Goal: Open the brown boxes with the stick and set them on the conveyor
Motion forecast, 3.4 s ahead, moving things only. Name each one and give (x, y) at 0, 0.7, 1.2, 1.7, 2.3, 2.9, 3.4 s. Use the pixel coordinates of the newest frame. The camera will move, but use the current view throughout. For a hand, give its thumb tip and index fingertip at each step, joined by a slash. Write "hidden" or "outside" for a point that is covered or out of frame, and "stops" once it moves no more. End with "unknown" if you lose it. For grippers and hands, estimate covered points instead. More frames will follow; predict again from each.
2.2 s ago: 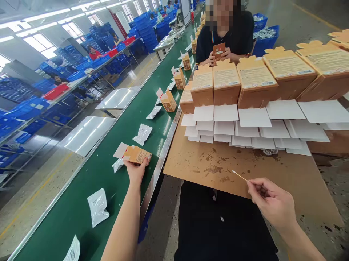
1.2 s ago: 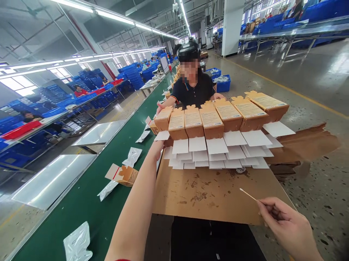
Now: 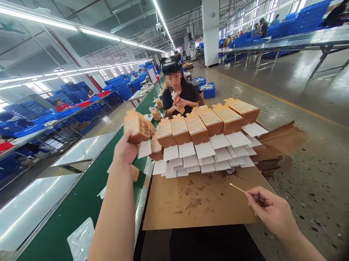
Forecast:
thin wooden stick: (238, 188) (212, 206) (195, 217) (212, 205) (218, 204) (229, 196) (231, 193)
brown carton with white flaps: (139, 127) (168, 199) (170, 198) (179, 206) (176, 201) (138, 155) (138, 155)
left hand: (136, 127)/(137, 125) (178, 204)/(165, 195) (180, 204)/(171, 197) (189, 212)/(172, 203) (181, 208)/(164, 204) (115, 216)/(81, 224) (153, 128)/(152, 130)
right hand: (245, 190)/(247, 200) (239, 172)/(242, 177) (202, 220)/(204, 232) (220, 211)/(222, 221) (223, 208)/(227, 218) (233, 199)/(235, 207) (237, 198)/(239, 206)

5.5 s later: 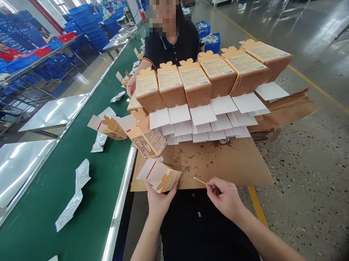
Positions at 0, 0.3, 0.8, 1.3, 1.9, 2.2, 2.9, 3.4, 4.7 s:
thin wooden stick: (201, 181) (204, 182) (215, 176) (215, 163) (227, 161) (245, 150) (207, 163) (183, 171) (206, 170)
brown carton with white flaps: (164, 178) (165, 179) (123, 187) (80, 195) (80, 177) stops
brown carton with white flaps: (147, 138) (147, 138) (147, 138) (147, 138) (137, 158) (128, 179) (153, 162) (151, 161) (103, 185)
right hand: (206, 185)/(208, 194) (210, 185)/(211, 195) (220, 180)/(221, 187) (220, 169)/(222, 174) (231, 167)/(233, 171) (247, 155)/(251, 159) (230, 143)/(232, 147) (189, 175)/(190, 184) (211, 174)/(213, 181)

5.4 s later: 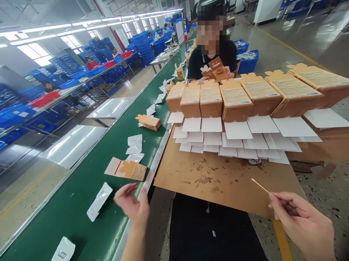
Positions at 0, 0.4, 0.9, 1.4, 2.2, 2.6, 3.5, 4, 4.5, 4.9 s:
thin wooden stick: (261, 187) (267, 191) (280, 184) (249, 184) (210, 185) (227, 190) (233, 181) (255, 182) (273, 172) (257, 176)
brown carton with white flaps: (176, 96) (176, 96) (142, 93) (183, 167) (185, 168) (191, 174) (129, 163) (148, 148) stops
brown carton with white flaps: hidden hidden hidden hidden hidden (171, 101) (171, 101) (171, 101) (173, 143) (175, 168)
left hand: (143, 182)/(126, 182) (152, 93)/(159, 104) (144, 101)/(146, 95) (190, 175)/(178, 162) (193, 178)/(180, 165) (197, 184)/(188, 174) (145, 169)/(129, 168) (146, 101)/(149, 109) unknown
right hand: (265, 196)/(265, 199) (272, 202)/(272, 206) (283, 193)/(282, 196) (262, 168)/(265, 172) (216, 191)/(216, 201) (234, 197)/(233, 208) (240, 188)/(240, 194) (262, 191)/(261, 195) (282, 183)/(280, 188) (260, 166)/(263, 171)

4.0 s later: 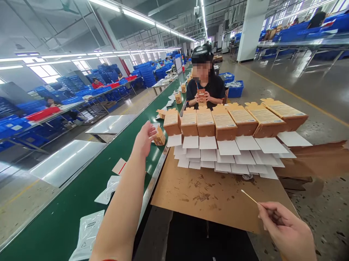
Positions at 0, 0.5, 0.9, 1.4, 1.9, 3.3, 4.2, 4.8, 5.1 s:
thin wooden stick: (250, 197) (265, 188) (251, 192) (234, 197) (204, 202) (245, 201) (261, 187) (229, 196) (213, 200)
brown carton with white flaps: (172, 122) (173, 158) (173, 185) (179, 181) (182, 184) (153, 146) stops
brown carton with white flaps: hidden hidden hidden (175, 119) (175, 119) (175, 119) (143, 139) (177, 183) (177, 182)
right hand: (256, 206)/(256, 211) (273, 198)/(273, 204) (253, 182)/(256, 186) (240, 204)/(238, 211) (210, 209)/(211, 220) (248, 209)/(250, 216) (269, 196)/(269, 204) (256, 183)/(258, 187) (223, 208)/(221, 217)

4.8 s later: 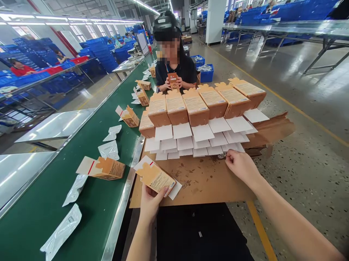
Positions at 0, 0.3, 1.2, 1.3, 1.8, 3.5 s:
thin wooden stick: (209, 176) (195, 184) (199, 192) (198, 193) (206, 184) (205, 185)
brown carton with white flaps: (157, 178) (158, 177) (166, 186) (166, 184) (96, 190) hidden
brown carton with white flaps: hidden hidden hidden hidden (145, 107) (119, 156)
left hand: (166, 184)/(155, 177) (166, 184)/(156, 178) (176, 189)/(160, 186) (178, 189)/(161, 186) (116, 187)/(88, 195) (122, 163)/(123, 155)
right hand: (230, 159)/(231, 163) (204, 189)/(203, 197) (205, 195)/(207, 207) (205, 196)/(207, 208) (209, 189)/(212, 195) (210, 188)/(211, 197)

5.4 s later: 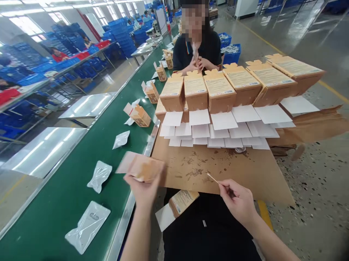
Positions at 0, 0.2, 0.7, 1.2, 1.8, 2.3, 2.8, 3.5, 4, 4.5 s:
thin wooden stick: (213, 178) (213, 177) (219, 176) (228, 179) (192, 173) (204, 166) (213, 177) (226, 174) (238, 167) hidden
brown carton with white flaps: hidden (112, 164) (121, 154) stops
brown carton with white flaps: (183, 202) (183, 202) (184, 200) (169, 230) (167, 159) (180, 162) (190, 160) (142, 155) stops
right hand: (218, 184)/(215, 190) (218, 182)/(216, 187) (223, 182)/(223, 187) (233, 185)/(231, 189) (198, 180)/(197, 187) (209, 173)/(206, 178) (219, 183)/(217, 190) (230, 180)/(229, 184) (243, 173)/(239, 177) (246, 156)/(248, 160)

